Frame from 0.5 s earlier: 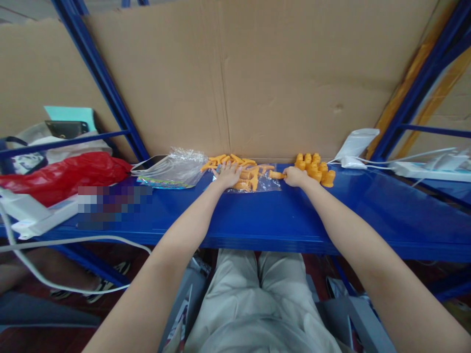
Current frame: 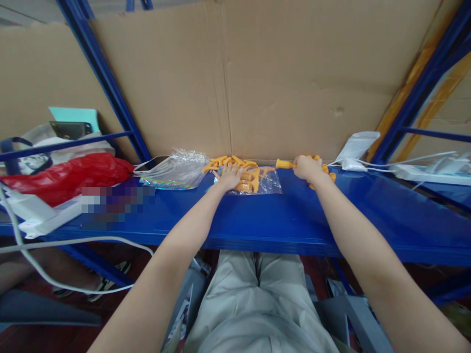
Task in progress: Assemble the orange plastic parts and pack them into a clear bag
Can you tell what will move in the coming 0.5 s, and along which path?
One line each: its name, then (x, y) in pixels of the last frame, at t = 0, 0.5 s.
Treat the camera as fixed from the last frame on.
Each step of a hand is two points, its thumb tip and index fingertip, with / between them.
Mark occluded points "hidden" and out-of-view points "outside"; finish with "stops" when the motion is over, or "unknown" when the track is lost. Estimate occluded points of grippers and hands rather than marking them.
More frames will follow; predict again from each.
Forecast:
orange plastic tube piece: (284, 164) (277, 181)
right hand: (296, 168)/(293, 167) (284, 183)/(286, 181)

